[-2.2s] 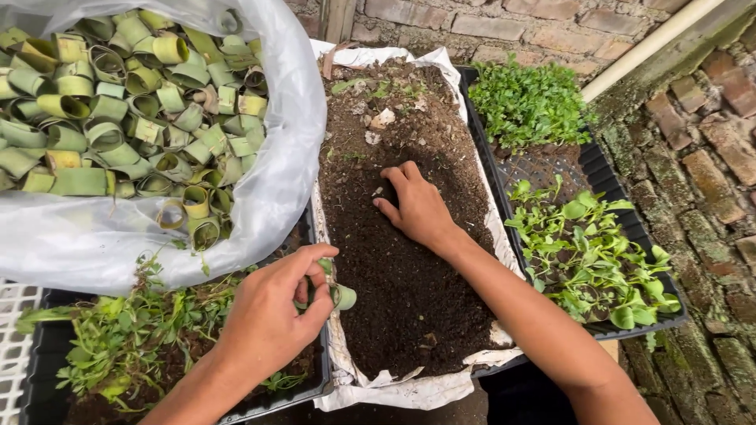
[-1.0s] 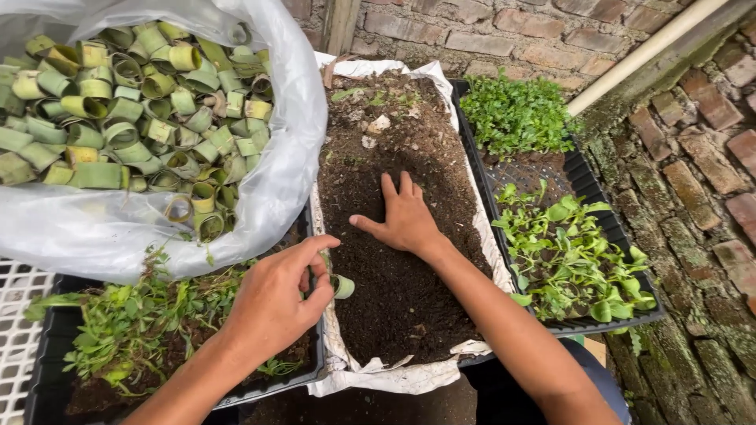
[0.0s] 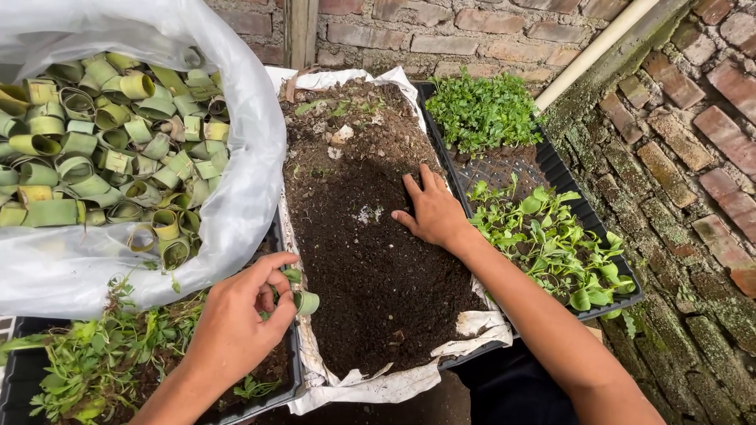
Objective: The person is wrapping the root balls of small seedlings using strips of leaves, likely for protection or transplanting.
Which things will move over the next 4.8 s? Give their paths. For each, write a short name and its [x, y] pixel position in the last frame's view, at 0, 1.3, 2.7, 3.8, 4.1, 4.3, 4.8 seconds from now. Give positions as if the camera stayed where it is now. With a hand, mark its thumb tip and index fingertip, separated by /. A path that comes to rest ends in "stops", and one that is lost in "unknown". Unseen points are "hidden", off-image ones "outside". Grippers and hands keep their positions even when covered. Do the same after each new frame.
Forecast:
rolled green leaf ring: [306, 302] [314, 306] [320, 308] [312, 309] [321, 315] [322, 310] [317, 307]
left hand: [284, 301]/[298, 261] [293, 302]/[307, 264] [301, 304]/[315, 265] [290, 304]/[306, 267] [301, 313]/[318, 274] [302, 304]/[317, 268] [296, 303]/[311, 265]
right hand: [389, 214]/[404, 172] [425, 224]/[416, 225] [361, 258]/[349, 251] [386, 258]/[371, 247] [377, 220]/[365, 212] [358, 222]/[351, 212] [391, 211]/[389, 210]

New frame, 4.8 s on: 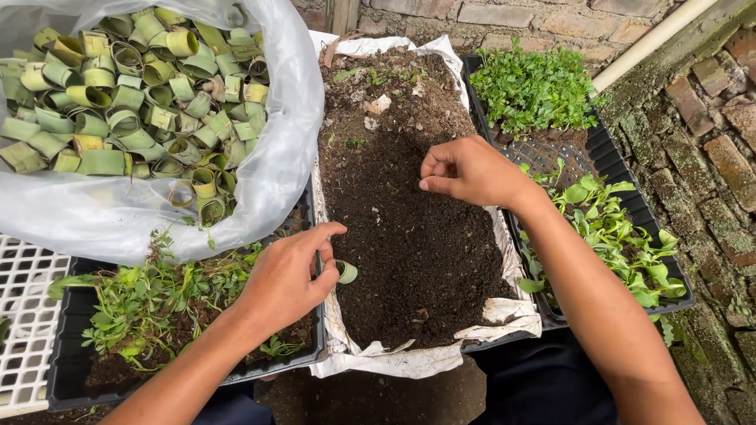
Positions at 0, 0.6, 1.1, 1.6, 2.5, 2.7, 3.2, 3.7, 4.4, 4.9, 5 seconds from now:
rolled green leaf ring: [345, 273] [370, 258] [387, 248] stops
thin leafy sprig: hidden hidden hidden hidden [110, 245] [76, 270] [136, 288] [92, 281] [32, 272] [35, 270] [80, 267]
left hand: [325, 266]/[342, 231] [384, 234]/[402, 211] [365, 243]/[376, 219] [339, 310]/[341, 300] [90, 255]/[92, 262] [65, 254]/[64, 269] [133, 296]/[153, 260] [134, 313]/[133, 291] [7, 269]/[4, 267] [22, 266]/[19, 267] [72, 267]/[81, 264]
right hand: [426, 183]/[424, 182] [443, 220]/[443, 219] [449, 184]/[437, 172] [462, 233]/[446, 211] [437, 265]/[425, 228] [436, 265]/[422, 230] [436, 265]/[422, 232] stops

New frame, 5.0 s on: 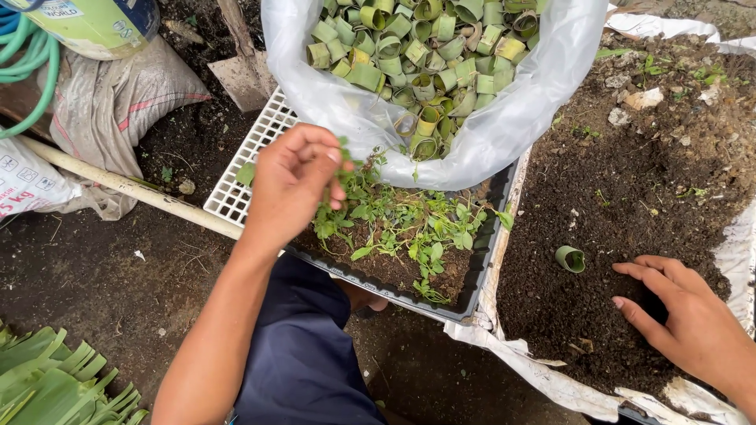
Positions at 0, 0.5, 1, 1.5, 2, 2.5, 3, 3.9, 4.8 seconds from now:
small broad-leaved seedling: hidden hidden hidden hidden hidden hidden hidden [376, 206] [482, 196]
left hand: [336, 154]/[344, 154] [319, 160]/[328, 153] [316, 153]/[316, 152] [321, 165]/[322, 158] [313, 170]/[303, 144] [349, 199]/[355, 195] [424, 212]/[412, 225] [383, 176]/[388, 184] [446, 186]/[443, 179]

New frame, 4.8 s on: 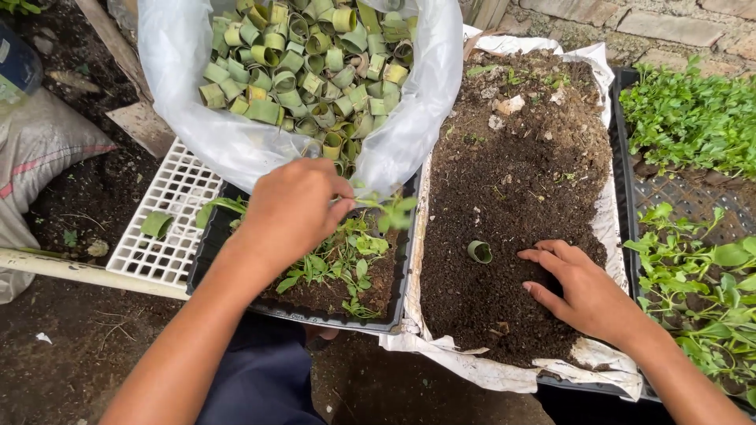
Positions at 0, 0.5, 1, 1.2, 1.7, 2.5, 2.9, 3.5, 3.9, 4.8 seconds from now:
small broad-leaved seedling: [385, 209] [344, 176] [319, 172] [357, 184] [452, 200] [488, 224] [483, 231] [490, 230] stops
left hand: [351, 205]/[348, 199] [316, 218]/[338, 209] [341, 201]/[352, 184] [364, 206]/[374, 192] [451, 223]/[453, 214] [474, 229]/[483, 232] [470, 237]/[476, 238] [473, 232]/[479, 232] [469, 235]/[473, 237] [468, 236]/[470, 241]
right hand: [527, 286]/[519, 256] [471, 267]/[461, 232] [336, 229]/[327, 211] [372, 212]/[360, 227] [507, 203]/[479, 212] [494, 268]/[477, 258] [473, 277]/[479, 250] [489, 267]/[486, 210] [499, 285]/[510, 256] [488, 256]/[481, 219]

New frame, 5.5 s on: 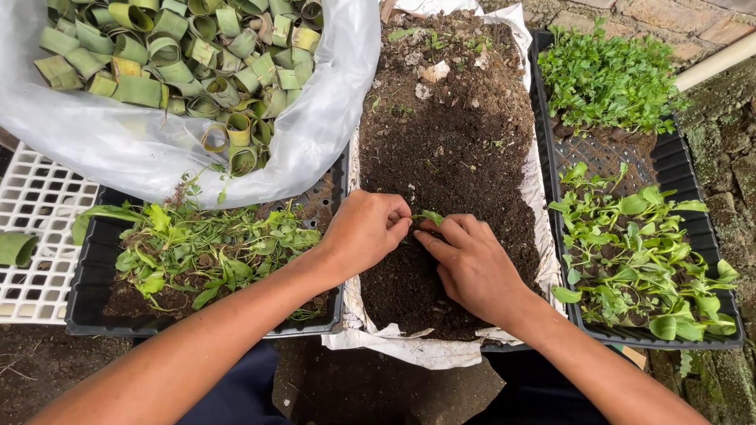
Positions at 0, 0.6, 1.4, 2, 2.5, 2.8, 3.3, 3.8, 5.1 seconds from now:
rolled green leaf ring: hidden hidden [416, 219] [417, 215] [421, 224] [428, 226] [427, 230] [425, 230] [417, 219]
small broad-leaved seedling: [429, 217] [427, 218] [421, 201] [426, 192] [436, 201] [447, 212] [448, 223] [449, 223] [436, 190]
left hand: [404, 223]/[407, 230] [404, 223]/[407, 230] [420, 224]/[414, 199] [421, 236]/[421, 201] [422, 241]/[427, 208] [432, 245]/[434, 209] [420, 247]/[429, 209] [418, 248]/[429, 214] [413, 231]/[417, 198]
right hand: [443, 263]/[417, 240] [427, 251]/[419, 224] [455, 230]/[452, 204] [455, 243]/[442, 232] [454, 222]/[447, 195] [436, 219]/[425, 203] [429, 229]/[426, 208] [427, 226]/[426, 208] [458, 216]/[451, 191]

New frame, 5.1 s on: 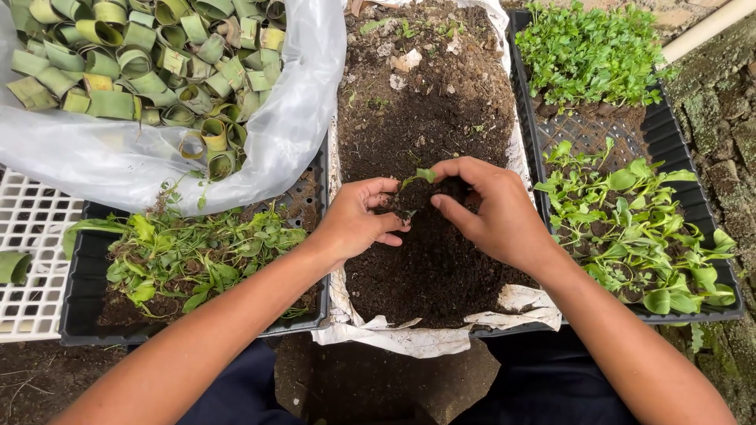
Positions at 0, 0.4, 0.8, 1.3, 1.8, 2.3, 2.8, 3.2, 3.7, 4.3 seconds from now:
rolled green leaf ring: [404, 208] [415, 212] [405, 217] [395, 227] [498, 176] [601, 125] [557, 131] hidden hidden hidden
small broad-leaved seedling: [419, 177] [437, 196] [416, 200] [397, 222] [454, 243] [606, 116] hidden hidden hidden hidden
left hand: [399, 220]/[402, 188] [419, 226]/[422, 195] [407, 240]/[408, 204] [377, 238]/[381, 210] [342, 270]/[357, 231] [374, 266]/[379, 247] [385, 272]/[387, 257] [432, 258]/[448, 239] [423, 243]/[434, 239] [182, 46]/[174, 33]
right hand: [440, 201]/[431, 176] [421, 206]/[414, 189] [411, 219]/[405, 193] [422, 232]/[408, 202] [463, 254]/[451, 233] [599, 145]/[588, 134] [554, 148]/[552, 144] [600, 120]/[587, 83] [448, 237]/[462, 246] [445, 246]/[441, 235]

